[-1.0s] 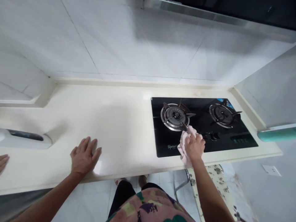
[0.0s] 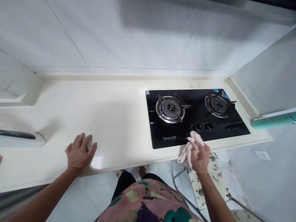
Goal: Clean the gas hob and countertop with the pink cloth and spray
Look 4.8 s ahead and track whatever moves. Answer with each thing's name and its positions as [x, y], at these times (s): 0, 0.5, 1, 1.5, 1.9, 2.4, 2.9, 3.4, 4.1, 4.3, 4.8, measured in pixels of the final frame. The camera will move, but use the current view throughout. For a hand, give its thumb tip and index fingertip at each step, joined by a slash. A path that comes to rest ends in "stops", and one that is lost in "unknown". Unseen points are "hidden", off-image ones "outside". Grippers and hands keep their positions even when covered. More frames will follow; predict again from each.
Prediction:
pink cloth: [191, 150] [204, 143] [148, 151] [117, 146] [121, 144] [139, 118] [138, 109] [117, 108] [118, 125] [137, 148] [69, 152]
left hand: [93, 143]/[91, 136] [95, 143]/[92, 135] [94, 144]/[92, 136] [97, 156]/[99, 144] [132, 160]/[132, 142] [150, 127]/[150, 115] [148, 112]/[144, 105] [125, 111]/[124, 103] [129, 131]/[127, 120] [145, 157]/[146, 142] [78, 155]/[75, 143]
right hand: [195, 148]/[193, 141] [203, 137]/[206, 135] [139, 151]/[144, 143] [120, 141]/[120, 134] [157, 141]/[163, 135] stops

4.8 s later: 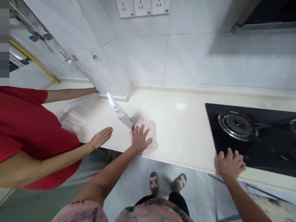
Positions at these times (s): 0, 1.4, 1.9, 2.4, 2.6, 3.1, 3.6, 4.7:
pink cloth: [145, 135] [115, 143] [174, 155] [145, 148] [132, 145] [147, 118] [190, 109] [157, 119]
left hand: [150, 139]/[148, 130] [117, 155]/[118, 140] [178, 172]/[184, 159] [149, 163]/[150, 146] [138, 154]/[137, 140] [154, 117]/[150, 111] [201, 111]/[197, 106] [162, 119]/[159, 113]

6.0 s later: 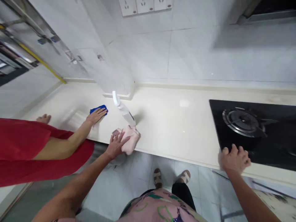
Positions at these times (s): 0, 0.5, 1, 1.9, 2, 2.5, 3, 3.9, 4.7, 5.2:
pink cloth: [127, 139] [153, 142] [205, 148] outside [292, 174] [229, 156] [235, 145] [205, 149] [157, 136] [157, 135]
white spray bottle: [124, 111] [124, 111] [124, 111] [124, 111] [124, 111] [124, 111] [124, 111] [124, 111] [124, 111] [130, 100]
left hand: [124, 150]/[129, 138] [152, 155]/[159, 143] [208, 168]/[210, 150] [170, 137]/[166, 132] [170, 137]/[166, 132] [168, 137]/[166, 132] [168, 139]/[166, 133] [169, 142]/[168, 135] [137, 129]/[124, 125] [140, 113]/[133, 106]
right hand: [226, 149]/[232, 144] [229, 147]/[232, 143] [214, 157]/[211, 147] outside [284, 181]/[281, 170] [235, 165]/[229, 153] [225, 141]/[228, 137] [201, 152]/[198, 145] [155, 141]/[153, 135] [157, 140]/[155, 135]

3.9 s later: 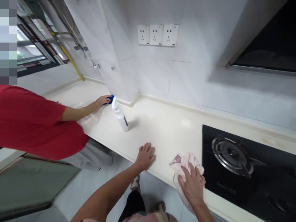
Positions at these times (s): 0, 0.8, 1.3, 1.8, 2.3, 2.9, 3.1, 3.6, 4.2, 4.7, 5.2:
pink cloth: [187, 175] [144, 147] [145, 146] [146, 146] [147, 139] [129, 123] [116, 123] [141, 143] [99, 140] [134, 160] [137, 162]
white spray bottle: [121, 116] [121, 116] [128, 107] [136, 95] stops
left hand: [153, 156]/[155, 149] [127, 135]/[118, 128] [135, 121]/[131, 113] [142, 105]/[137, 100] [154, 155]/[157, 139] [135, 123]/[134, 116] [120, 123]/[119, 117] [148, 152]/[149, 142] [101, 137]/[96, 135] [137, 159]/[125, 156] [135, 159]/[127, 156]
right hand: [182, 176]/[182, 168] [141, 151]/[141, 145] [143, 151]/[142, 146] [144, 151]/[144, 146] [159, 139]/[159, 136] [172, 144]/[176, 141] [173, 144]/[176, 141] [173, 144]/[177, 141] [174, 145]/[177, 141] [173, 153]/[176, 146] [212, 188]/[211, 176]

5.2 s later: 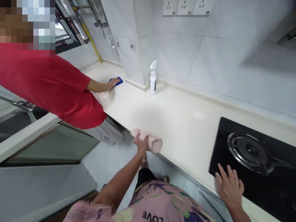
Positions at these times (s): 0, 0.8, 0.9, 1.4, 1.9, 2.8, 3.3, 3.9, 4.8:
pink cloth: [148, 141] [171, 161] [170, 159] [173, 161] [187, 170] [198, 180] [164, 153] [197, 145] [196, 146]
left hand: [146, 137]/[139, 134] [168, 155]/[163, 150] unknown
right hand: [218, 174]/[219, 164] [181, 163]/[182, 153] [161, 165]/[160, 153] [171, 164]/[166, 158] [184, 173]/[182, 166] [195, 182]/[194, 174] [162, 160]/[160, 150] [200, 146]/[204, 143] unknown

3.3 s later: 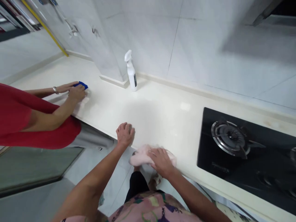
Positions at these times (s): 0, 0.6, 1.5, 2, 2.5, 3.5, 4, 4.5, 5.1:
pink cloth: [152, 157] [184, 142] stops
white spray bottle: [131, 73] [131, 73] [127, 70] [139, 110] [141, 116] [140, 122] [137, 117] [128, 117] [113, 114]
left hand: [132, 129]/[131, 126] [131, 131]/[131, 127] [134, 77]/[130, 73] [142, 121]/[141, 113] [144, 131]/[144, 119] [138, 144]/[144, 130] unknown
right hand: [150, 164]/[147, 154] [187, 143]/[191, 139] unknown

